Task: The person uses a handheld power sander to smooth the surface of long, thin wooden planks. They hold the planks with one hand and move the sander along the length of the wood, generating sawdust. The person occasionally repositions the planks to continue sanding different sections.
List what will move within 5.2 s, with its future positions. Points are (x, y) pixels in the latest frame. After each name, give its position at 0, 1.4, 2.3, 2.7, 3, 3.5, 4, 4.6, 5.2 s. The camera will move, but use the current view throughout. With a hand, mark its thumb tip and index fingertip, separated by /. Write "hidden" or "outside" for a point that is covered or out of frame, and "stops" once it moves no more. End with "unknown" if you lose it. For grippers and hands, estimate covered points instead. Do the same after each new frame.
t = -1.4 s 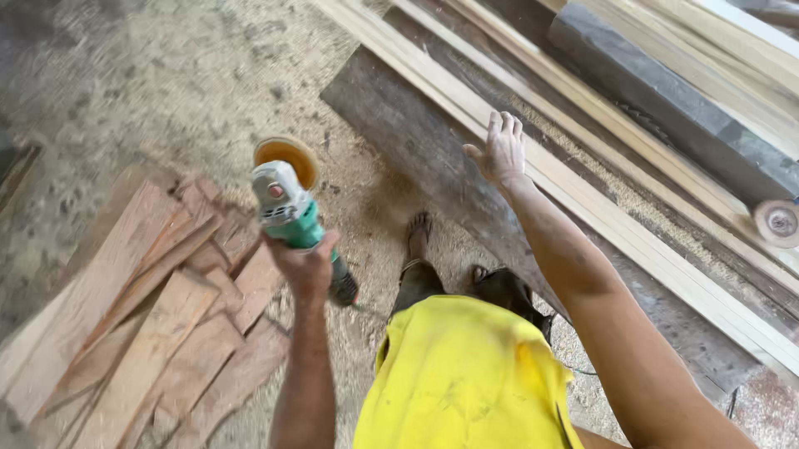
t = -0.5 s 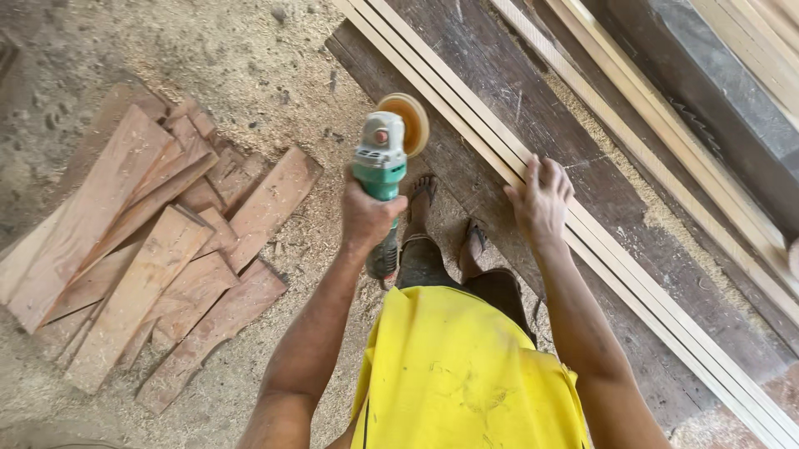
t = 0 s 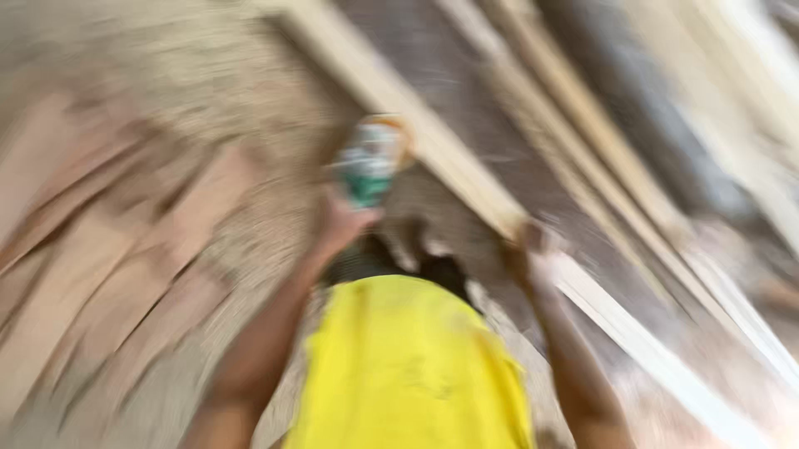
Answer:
left hand: (385, 211)/(353, 177) (369, 144)/(337, 103) (367, 146)/(341, 105) (322, 97)/(275, 59) (354, 142)/(316, 102) (378, 170)/(354, 132) (364, 149)/(337, 111) (334, 172)/(301, 144) (340, 167)/(309, 137)
right hand: (497, 218)/(508, 188) (589, 282)/(609, 259) (595, 283)/(618, 255) (589, 281)/(616, 252) (590, 285)/(620, 254) (585, 273)/(603, 250) (500, 191)/(503, 174) (512, 173)/(518, 164) (514, 172)/(536, 149)

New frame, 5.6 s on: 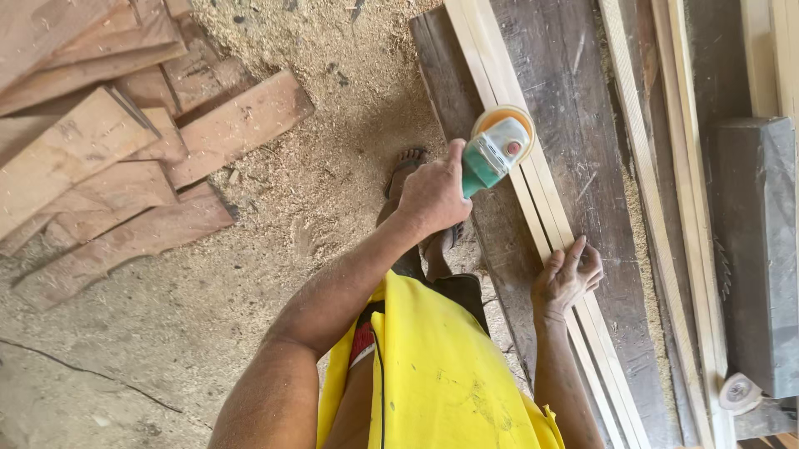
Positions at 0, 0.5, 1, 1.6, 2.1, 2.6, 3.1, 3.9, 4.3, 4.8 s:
left hand: (463, 197)/(459, 143) (441, 92)/(417, 21) (437, 80)/outside (501, 191)/(518, 134) (477, 38)/outside (501, 208)/(515, 152) (437, 77)/outside (485, 269)/(497, 234) (456, 143)/(457, 83) (456, 258)/(465, 216)
right hand: (557, 253)/(583, 234) (556, 254)/(577, 238) (568, 248)/(577, 244) (571, 240)/(581, 236) (571, 244)/(583, 237) (571, 249)/(577, 245) (563, 247)/(561, 263) (545, 322)/(560, 314) (537, 328)/(553, 317) (536, 332)/(554, 320)

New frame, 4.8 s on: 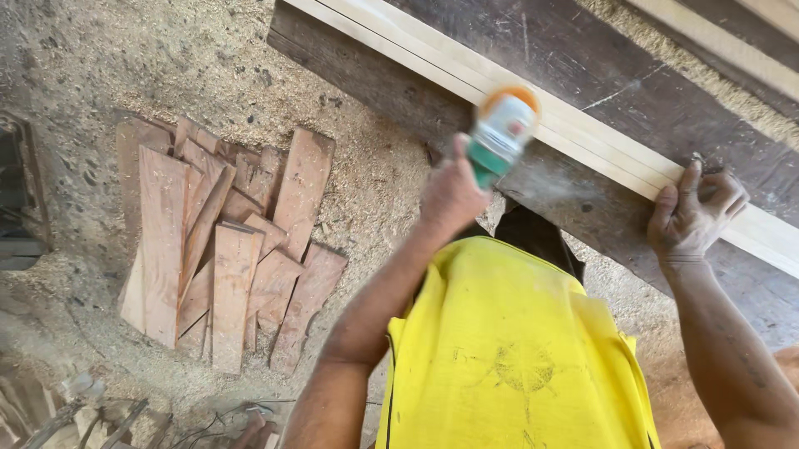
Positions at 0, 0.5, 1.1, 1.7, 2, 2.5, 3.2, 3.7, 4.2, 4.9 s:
left hand: (483, 191)/(462, 148) (449, 175)/(432, 139) (356, 120)/(317, 75) (519, 195)/(502, 148) (444, 142)/(418, 99) (448, 144)/(432, 108) (355, 108)/(321, 65) (452, 170)/(430, 128) (496, 184)/(484, 161) (564, 197)/(556, 157)
right hand: (672, 198)/(688, 170) (671, 203)/(685, 176) (582, 174)/(622, 144) (638, 208)/(685, 177) (636, 211)/(675, 177) (641, 212)/(682, 182) (637, 204)/(677, 178) (665, 227)/(708, 201) (645, 232)/(681, 207) (694, 194)/(726, 168)

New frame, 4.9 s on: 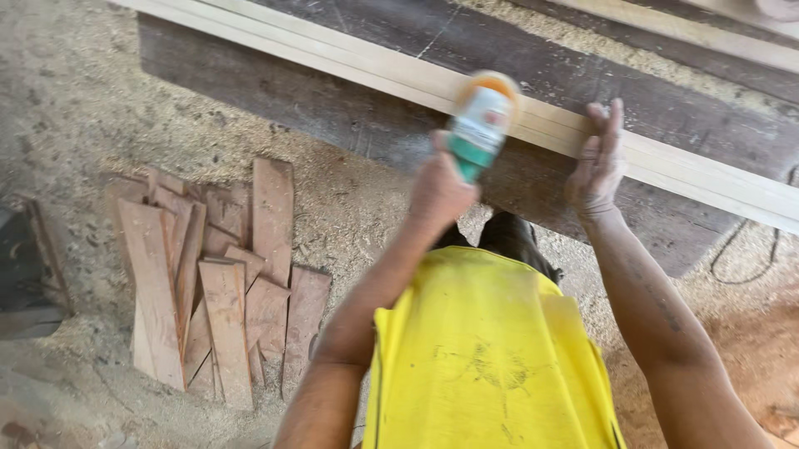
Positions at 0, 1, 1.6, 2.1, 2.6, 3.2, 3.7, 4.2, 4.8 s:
left hand: (472, 175)/(453, 139) (472, 172)/(445, 132) (343, 140)/(304, 107) (443, 176)/(423, 136) (442, 166)/(411, 121) (460, 166)/(433, 120) (564, 180)/(552, 133) (388, 97)/(328, 51) (553, 178)/(534, 126)
right hand: (596, 137)/(617, 102) (647, 176)/(689, 138) (640, 162)/(671, 127) (633, 159)/(676, 121) (635, 167)/(678, 133) (665, 137)/(696, 103) (720, 150)/(756, 125) (703, 147)/(771, 121) (724, 141)/(723, 129)

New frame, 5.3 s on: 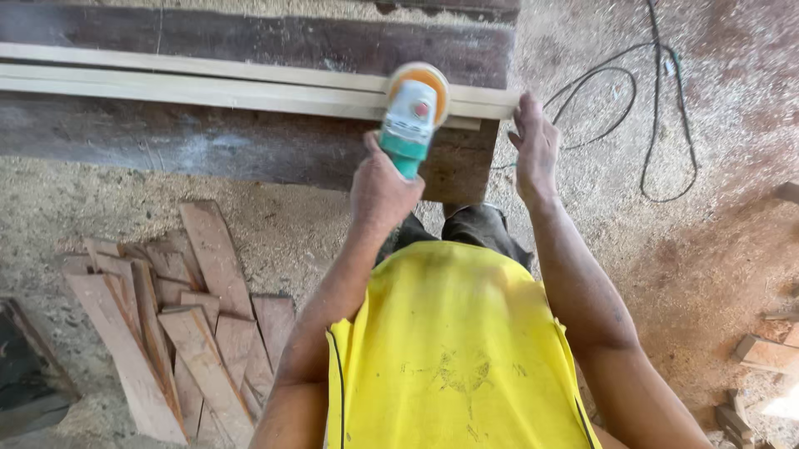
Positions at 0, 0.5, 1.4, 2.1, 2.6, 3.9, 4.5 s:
left hand: (414, 175)/(379, 136) (466, 181)/(443, 137) (348, 155)/(305, 124) (410, 204)/(373, 170) (424, 215)/(398, 176) (427, 213)/(396, 178) (422, 205)/(389, 169)
right hand: (535, 102)/(517, 101) (631, 186)/(622, 185) (478, 122)/(476, 99) (475, 133)/(477, 76) (490, 129)/(482, 73) (516, 135)/(523, 132) (520, 136)/(525, 136)

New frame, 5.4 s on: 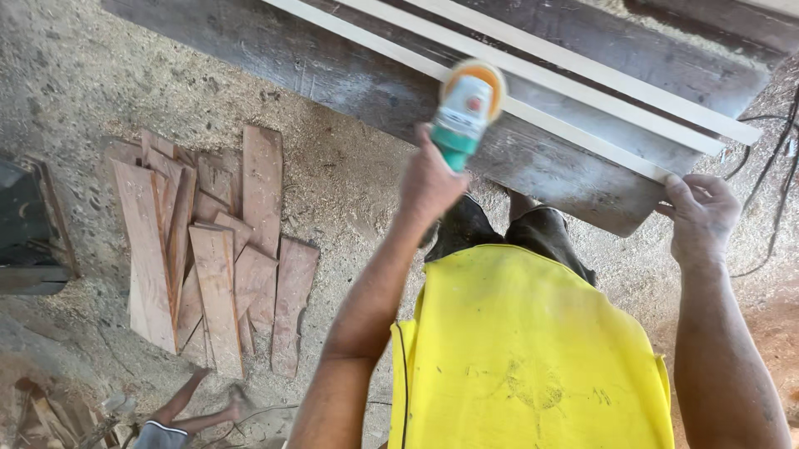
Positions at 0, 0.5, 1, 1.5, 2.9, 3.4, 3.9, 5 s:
left hand: (460, 176)/(435, 136) (355, 157)/(320, 137) (339, 194)/(308, 177) (348, 180)/(308, 172) (297, 207)/(268, 210) (301, 211)/(277, 213) (298, 212)/(272, 215) (289, 212)/(252, 217)
right hand: (670, 181)/(676, 179) (574, 150)/(591, 123) (589, 104)/(609, 87) (566, 94)/(572, 93) outside outside (605, 41)/(608, 21) (588, 73)/(581, 52)

